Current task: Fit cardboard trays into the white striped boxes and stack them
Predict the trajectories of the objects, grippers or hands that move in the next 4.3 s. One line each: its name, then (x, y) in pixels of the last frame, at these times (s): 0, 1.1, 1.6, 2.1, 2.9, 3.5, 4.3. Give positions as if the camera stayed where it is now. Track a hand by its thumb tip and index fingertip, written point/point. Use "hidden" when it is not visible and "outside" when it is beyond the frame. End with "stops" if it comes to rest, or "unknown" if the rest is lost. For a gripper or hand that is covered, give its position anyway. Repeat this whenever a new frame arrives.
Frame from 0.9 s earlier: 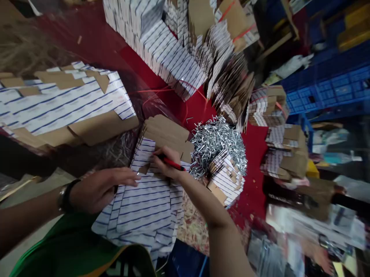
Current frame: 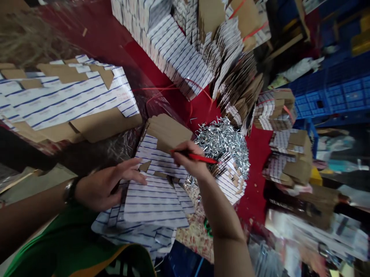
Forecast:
red pen: (197, 157) (176, 162) (162, 159) (255, 153) (213, 155) (172, 156) (180, 149)
flat white striped box blank: (156, 175) (156, 176) (152, 174) (150, 185) (155, 172) (152, 175) (153, 170)
left hand: (125, 184)/(143, 167) (126, 173)/(147, 162) (142, 154)/(148, 134) (137, 172)/(150, 169) (146, 148)/(150, 135) (143, 154)/(152, 139) (133, 157)/(147, 138)
right hand: (177, 152)/(179, 151) (157, 156)/(157, 156) (145, 153)/(144, 151) (229, 138)/(231, 138) (201, 134)/(200, 136) (155, 150)/(154, 149) (162, 144)/(162, 142)

